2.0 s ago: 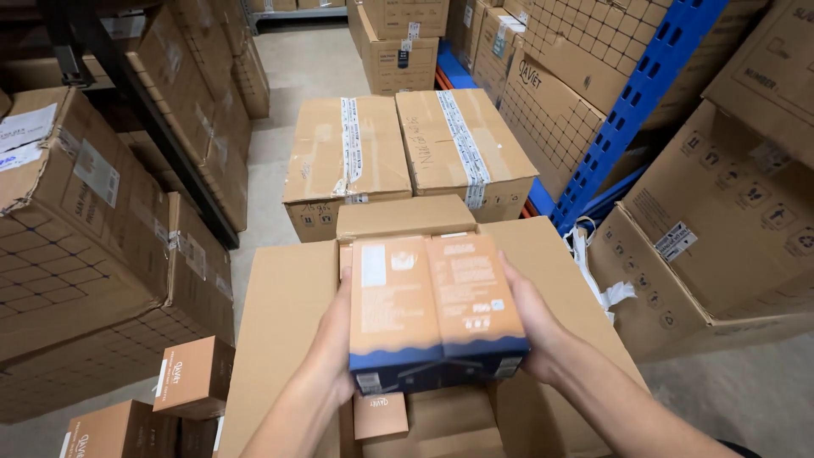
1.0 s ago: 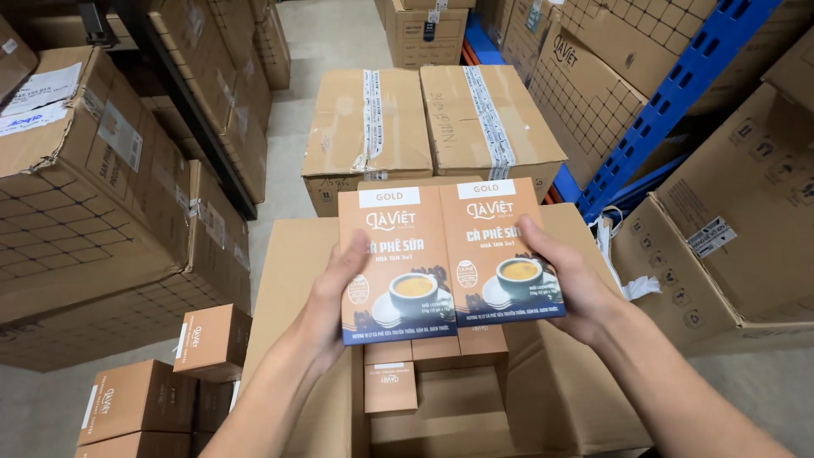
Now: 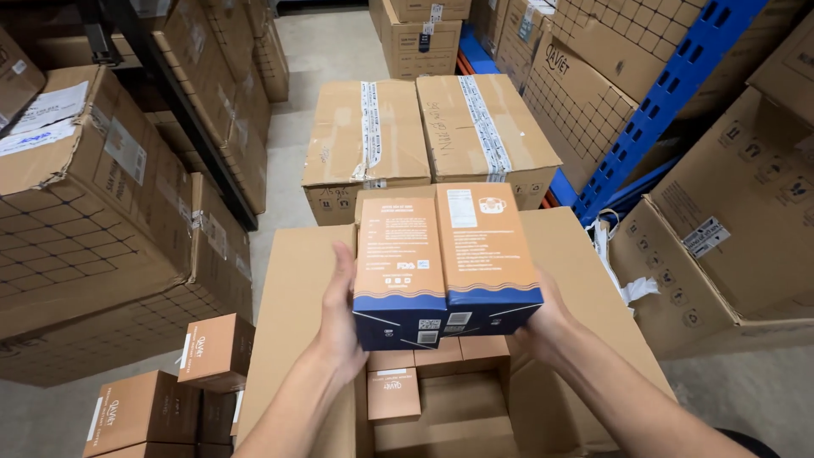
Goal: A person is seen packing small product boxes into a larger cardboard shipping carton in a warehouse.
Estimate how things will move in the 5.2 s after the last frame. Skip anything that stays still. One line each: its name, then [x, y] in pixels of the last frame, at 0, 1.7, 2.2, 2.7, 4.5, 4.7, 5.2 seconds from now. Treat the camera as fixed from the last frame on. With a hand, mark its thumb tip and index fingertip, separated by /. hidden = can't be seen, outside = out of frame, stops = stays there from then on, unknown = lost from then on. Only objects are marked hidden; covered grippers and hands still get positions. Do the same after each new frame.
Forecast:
orange and blue coffee box: [399, 267] hidden hidden [414, 308] hidden [452, 360] [457, 354]
orange and blue coffee box: [487, 258] [478, 219] [494, 193] [467, 153] [505, 170] [523, 165] [538, 222]
right hand: [518, 224]/[463, 240] [506, 207]/[477, 178] [491, 291]/[507, 102] [533, 275]/[521, 154] [556, 222]/[504, 191] [581, 226]/[512, 189] [586, 233]/[545, 224]

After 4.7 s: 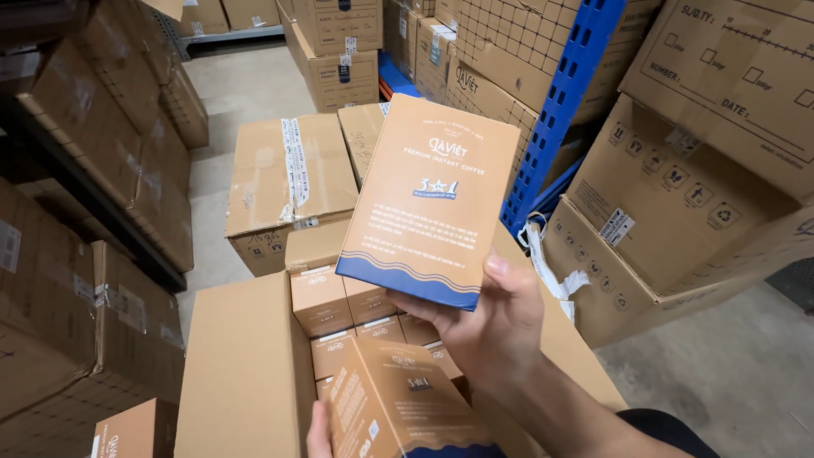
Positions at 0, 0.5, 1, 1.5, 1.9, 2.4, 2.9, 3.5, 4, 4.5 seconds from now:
orange and blue coffee box: [404, 405] [401, 402] [440, 432] [365, 415] [371, 368] [381, 325] stops
orange and blue coffee box: [430, 204] [459, 252] [506, 206] [460, 292] [426, 332] [427, 311] [419, 310] hidden hidden hidden
orange and blue coffee box: [347, 453] [347, 453] [347, 453] [347, 453] [347, 453] [347, 453] [350, 447] [363, 367] [340, 332] [361, 331]
left hand: [320, 402]/[358, 381] [328, 393]/[405, 363] [429, 449]/[416, 414] [369, 451]/[333, 388] [369, 411]/[347, 340] [382, 352]/[362, 323] [361, 450]/[360, 416] [304, 350]/[340, 345] [293, 325]/[360, 331] [340, 357]/[281, 275]
right hand: [491, 258]/[427, 225] [502, 259]/[465, 254] [547, 235]/[506, 208] [497, 331]/[476, 233] [457, 355]/[434, 294] [440, 341]/[426, 305] [426, 320]/[421, 291] [435, 289]/[415, 295] [407, 320]/[396, 244] [439, 254]/[408, 237]

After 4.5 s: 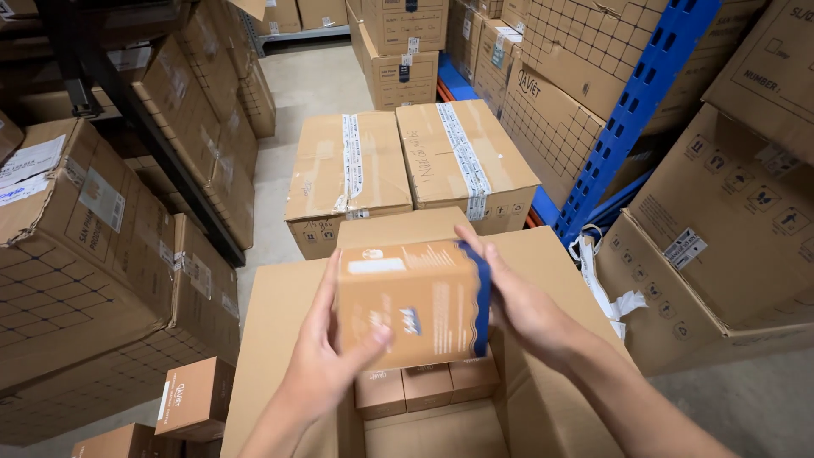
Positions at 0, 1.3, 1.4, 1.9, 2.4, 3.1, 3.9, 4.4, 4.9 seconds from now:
orange and blue coffee box: [417, 314] [417, 314] [417, 314] [417, 314] [417, 314] [417, 314] [433, 359] outside outside
orange and blue coffee box: hidden [468, 306] [468, 306] [468, 306] [468, 306] [468, 306] [490, 348] [495, 456] [491, 456]
orange and blue coffee box: [412, 303] [378, 295] [374, 297] [364, 320] [364, 320] [364, 320] [369, 363] outside outside
orange and blue coffee box: [380, 392] [380, 392] [380, 392] [375, 370] [375, 383] hidden hidden [378, 381] [378, 377]
orange and blue coffee box: [427, 385] [427, 385] [427, 385] [432, 371] [424, 380] [426, 373] stops
orange and blue coffee box: [474, 378] [474, 378] [474, 378] [471, 359] [470, 367] hidden hidden [470, 365] [472, 362]
left hand: [387, 328]/[339, 249] [375, 316]/[388, 261] [373, 325]/[376, 266] [407, 374]/[414, 353] [427, 448]/[415, 376] [424, 361]/[403, 336] [412, 393]/[405, 326] outside/[421, 438] [433, 403]/[412, 348]
right hand: [490, 244]/[459, 227] [486, 277]/[478, 255] [480, 292]/[471, 271] [458, 389]/[449, 351] [467, 402]/[439, 370] [423, 353]/[431, 335] [466, 371]/[443, 317] outside/[446, 436] [425, 411]/[432, 355]

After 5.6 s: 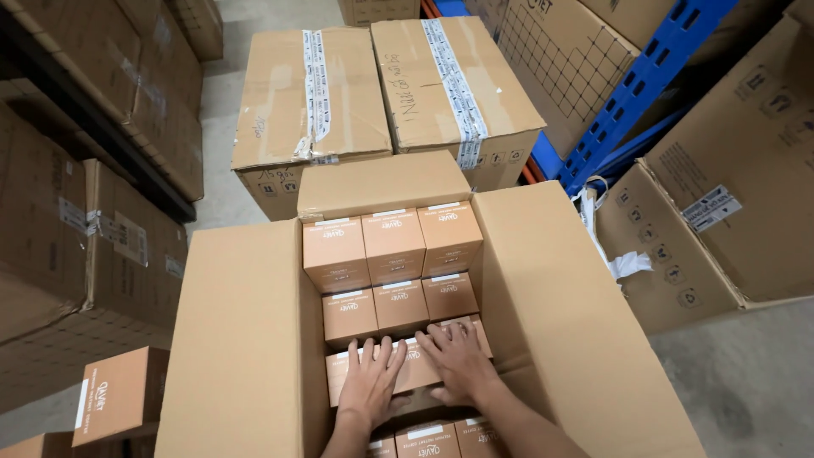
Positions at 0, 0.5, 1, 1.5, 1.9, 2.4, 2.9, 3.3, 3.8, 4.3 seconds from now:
orange and blue coffee box: [355, 374] [355, 375] [354, 371] [332, 423] outside outside stops
orange and blue coffee box: [415, 363] [413, 364] [415, 358] [432, 402] outside outside stops
orange and blue coffee box: [466, 345] [463, 348] [466, 348] [510, 395] outside [434, 270] [402, 239] [360, 261] [380, 306] [381, 297]
left hand: [412, 402]/[402, 342] [396, 375]/[404, 342] [406, 377]/[406, 334] outside/[418, 362] outside/[418, 423] [429, 312]/[381, 254] [345, 251]/[371, 229] [358, 255]/[366, 257] [307, 255]/[360, 287] [391, 310]/[333, 248]
right hand: [433, 396]/[420, 335] [436, 399]/[420, 335] [445, 379]/[423, 329] [481, 452]/[443, 354] outside/[469, 357] [469, 214]/[511, 171] [379, 222]/[440, 192] [426, 222]/[393, 237] [436, 221]/[405, 261] [443, 242]/[417, 250]

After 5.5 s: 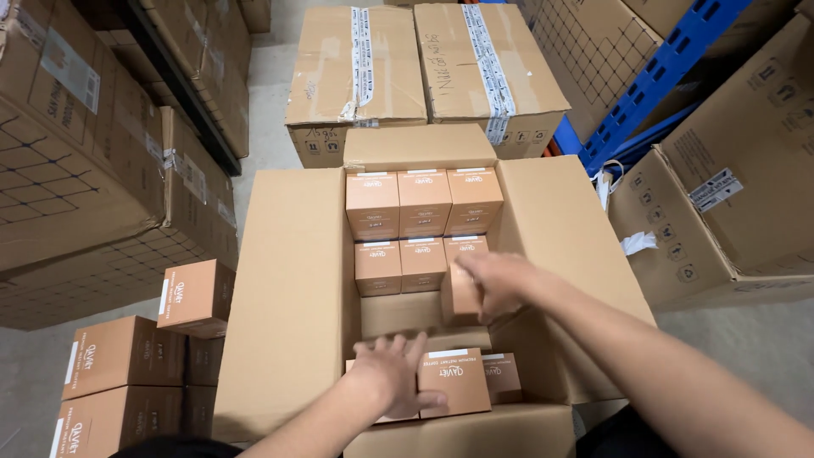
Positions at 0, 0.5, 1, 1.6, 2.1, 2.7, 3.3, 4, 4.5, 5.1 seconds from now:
orange and blue coffee box: [379, 387] [379, 388] [382, 391] [381, 393] [381, 393] [381, 393] [381, 393] [381, 393] [360, 367] [399, 265]
orange and blue coffee box: [454, 382] [454, 382] [444, 346] [429, 231] [444, 217] [435, 195] [474, 236] [441, 257] [427, 336] [432, 334]
orange and blue coffee box: [466, 293] [473, 327] [477, 328] stops
left hand: [451, 401]/[424, 331] [398, 424]/[395, 355] [410, 422]/[402, 333] [346, 190]/[413, 235] [377, 176]/[442, 239] [460, 266]/[360, 153] [426, 264]/[423, 179] [388, 252]/[370, 255] [409, 436]/[403, 337] [388, 237]/[363, 222]
right hand: [484, 323]/[465, 275] [475, 329]/[481, 321] [444, 370]/[433, 317] [473, 212]/[466, 165] [488, 166]/[449, 155] [530, 141]/[459, 187] [544, 245]/[507, 150] [440, 269]/[445, 216] [435, 363]/[412, 308] [446, 201]/[420, 207]

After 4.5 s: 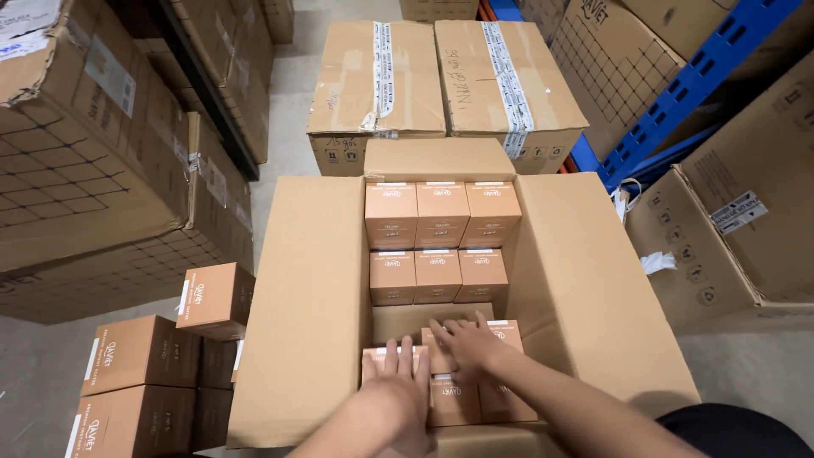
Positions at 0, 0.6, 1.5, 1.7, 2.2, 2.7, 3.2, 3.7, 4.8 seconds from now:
orange and blue coffee box: [394, 379] [440, 277] [452, 220] [457, 222] [444, 231] [409, 322] [410, 330] [403, 342] [390, 348]
orange and blue coffee box: [502, 338] [502, 338] [502, 338] [502, 338] [502, 338] [502, 338] [502, 338] [499, 338] [490, 350]
left hand: [433, 453]/[425, 350] [421, 249]/[392, 233] [386, 210]/[464, 240] [389, 212]/[463, 238] [445, 277]/[406, 181] [395, 340]/[416, 287] [418, 328]/[422, 298] [462, 334]/[434, 304] [432, 288]/[432, 266]
right hand: [452, 378]/[430, 321] [477, 215]/[449, 220] [496, 252]/[490, 171] [499, 236]/[490, 170] [457, 280]/[468, 198] [472, 291]/[474, 258] [478, 275]/[480, 263] [446, 315]/[471, 327] [480, 293]/[472, 272]

